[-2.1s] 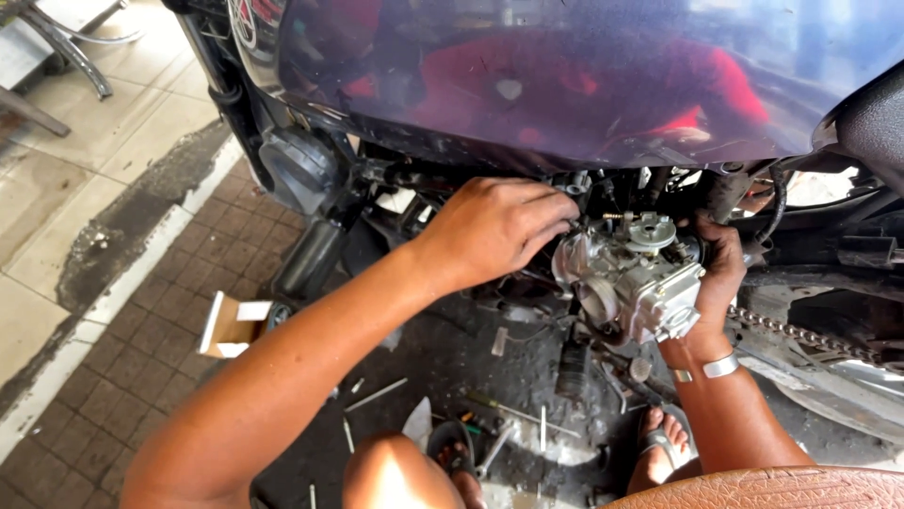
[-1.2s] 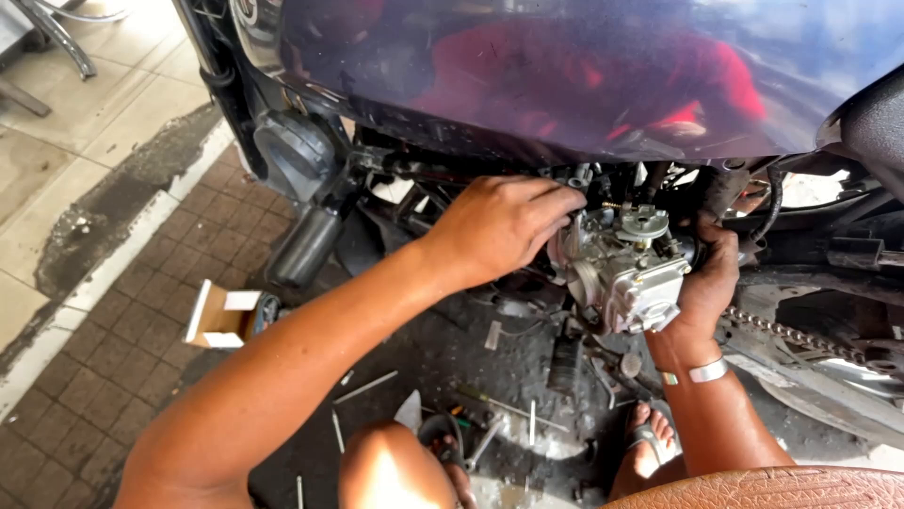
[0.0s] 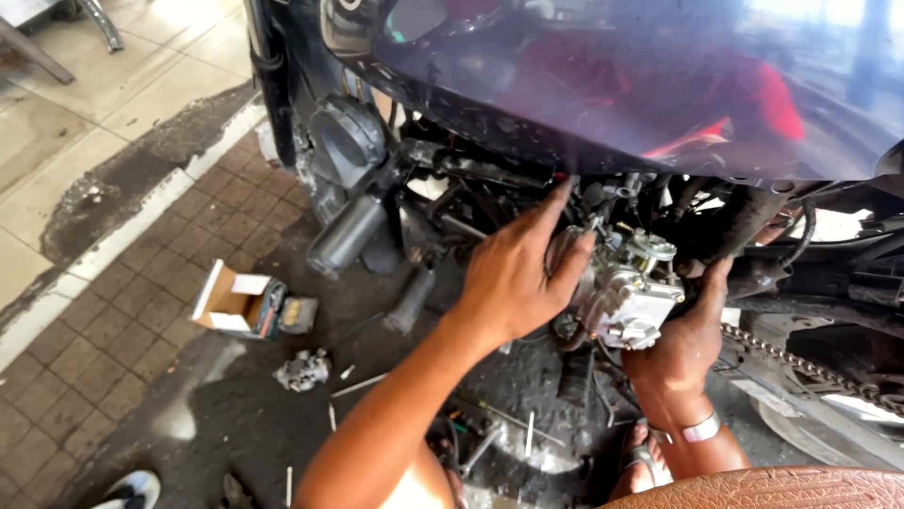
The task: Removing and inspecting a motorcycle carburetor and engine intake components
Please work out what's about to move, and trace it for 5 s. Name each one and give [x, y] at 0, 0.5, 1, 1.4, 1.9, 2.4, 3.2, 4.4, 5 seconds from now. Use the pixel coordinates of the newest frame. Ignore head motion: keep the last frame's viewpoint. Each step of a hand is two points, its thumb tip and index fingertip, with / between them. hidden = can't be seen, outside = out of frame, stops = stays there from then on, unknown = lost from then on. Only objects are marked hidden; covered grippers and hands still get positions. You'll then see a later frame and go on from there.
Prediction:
silver carburetor: [623, 287] [594, 296] [646, 279] [676, 265] [677, 255] [676, 251] [656, 267] [659, 283] [663, 287]
left hand: [588, 251]/[578, 184] [583, 254]/[581, 189] [617, 242]/[595, 194] [635, 236]/[602, 201] [632, 225]/[604, 202] [629, 224]/[605, 200] [612, 221]/[603, 200] [664, 249]/[668, 240] [667, 246]/[679, 238]
right hand: [729, 264]/[677, 268] [665, 291]/[620, 263] [705, 229]/[688, 243] [720, 208]/[725, 195] [718, 206]/[719, 196] [704, 187]/[702, 196] [711, 262]/[692, 233] [667, 271]/[683, 221] [671, 280]/[681, 223]

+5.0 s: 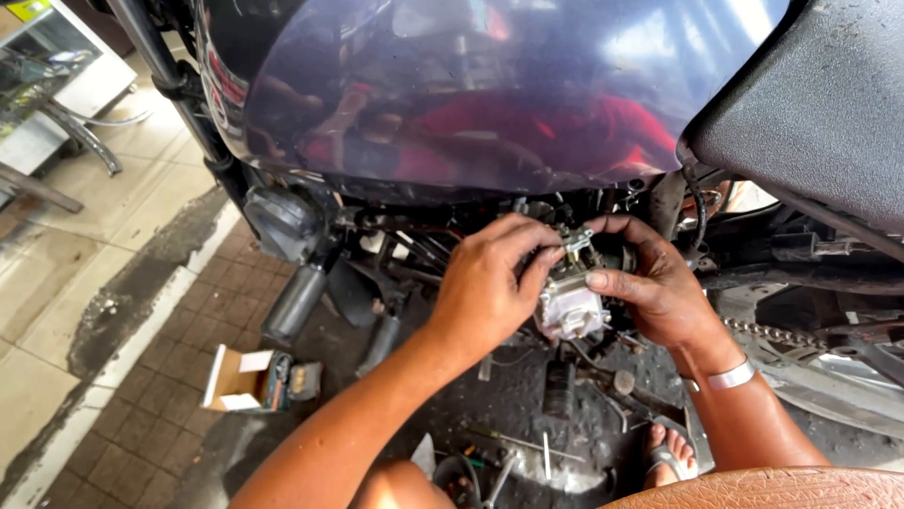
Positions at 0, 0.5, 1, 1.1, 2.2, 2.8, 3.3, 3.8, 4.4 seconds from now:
silver carburetor: [575, 288] [570, 290] [560, 295] [560, 296] [538, 301] [529, 298] [513, 303] [511, 305] [516, 296]
left hand: [554, 253]/[563, 244] [549, 250]/[558, 242] [542, 254]/[545, 243] [545, 258]/[552, 250] [516, 263]/[519, 252] [511, 270]/[517, 263] [496, 267]/[498, 264] [494, 272]/[498, 266] [500, 266]/[503, 276]
right hand: [587, 279]/[591, 225] [583, 271]/[597, 234] [578, 276]/[593, 245] [575, 274]/[593, 245] [540, 292]/[567, 252] [536, 286]/[560, 250] [511, 296]/[541, 257] [506, 299]/[537, 261] [498, 306]/[525, 272]

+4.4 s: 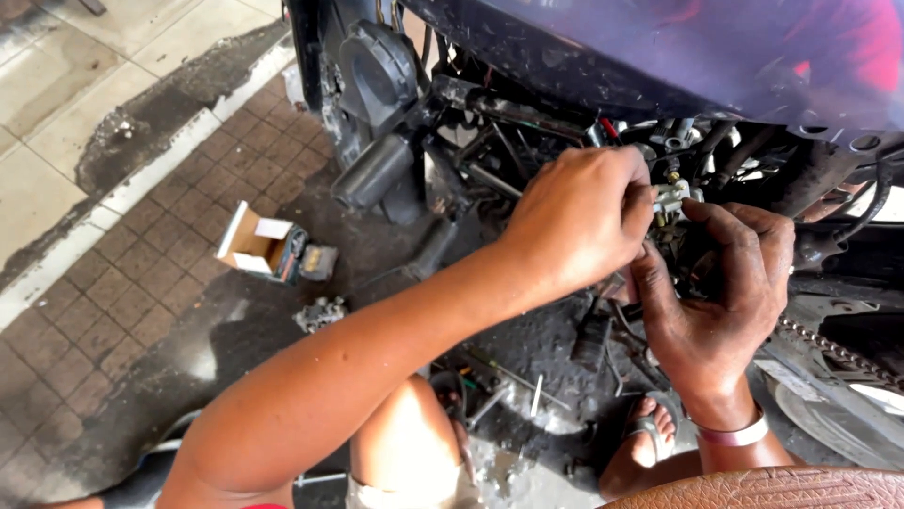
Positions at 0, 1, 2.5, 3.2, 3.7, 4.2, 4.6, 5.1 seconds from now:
silver carburetor: [661, 233] [654, 240] [645, 242] [717, 233] [739, 215] [760, 228] [762, 240] [763, 250]
left hand: [650, 194]/[643, 206] [651, 201]/[623, 210] [638, 200]/[621, 211] [678, 189]/[690, 158] [663, 187]/[655, 142] [663, 166]/[662, 137] [649, 172]/[659, 138] [664, 186]/[657, 135]
right hand: [641, 237]/[690, 208] [621, 250]/[676, 216] [608, 252]/[661, 218] [769, 224]/[787, 189] [833, 213]/[820, 178] [839, 199]/[801, 197] [806, 218]/[776, 215] [776, 283]/[752, 275]

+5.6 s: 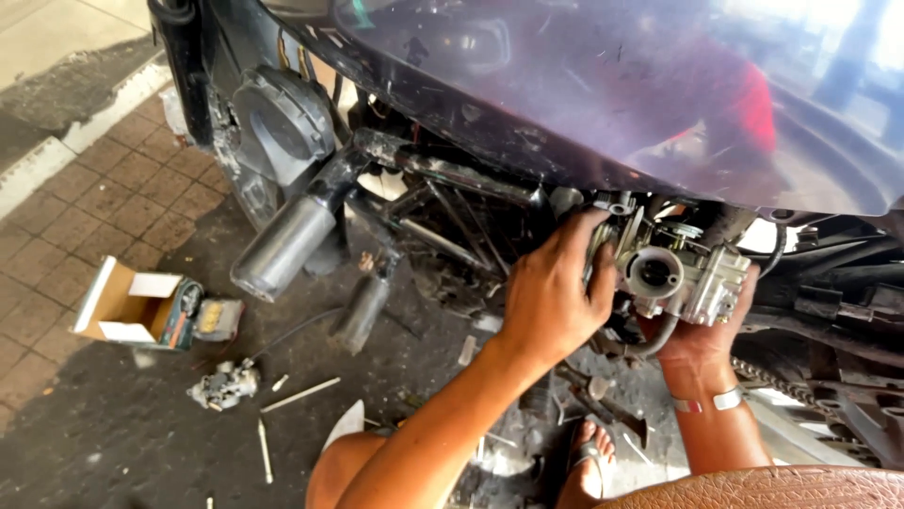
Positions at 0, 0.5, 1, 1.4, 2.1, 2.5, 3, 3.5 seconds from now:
silver carburetor: [677, 277] [705, 291] [683, 361] [686, 386] [673, 402] [665, 403] [661, 402] [654, 401]
thin throttle cable: [631, 228] [649, 214] [631, 272] [605, 274] [560, 266] stops
left hand: [610, 261]/[614, 222] [611, 254]/[618, 215] [621, 257]/[632, 219] [593, 238]/[623, 237] [546, 257]/[585, 270] [549, 263]/[589, 274] [544, 266]/[593, 274] [531, 265]/[598, 271]
right hand: [729, 262]/[698, 255] [766, 253]/[727, 243] [725, 304]/[719, 307] [713, 318]/[710, 322] [697, 332]/[693, 342] [692, 329]/[689, 343] [688, 328]/[682, 344] [681, 327]/[676, 341]

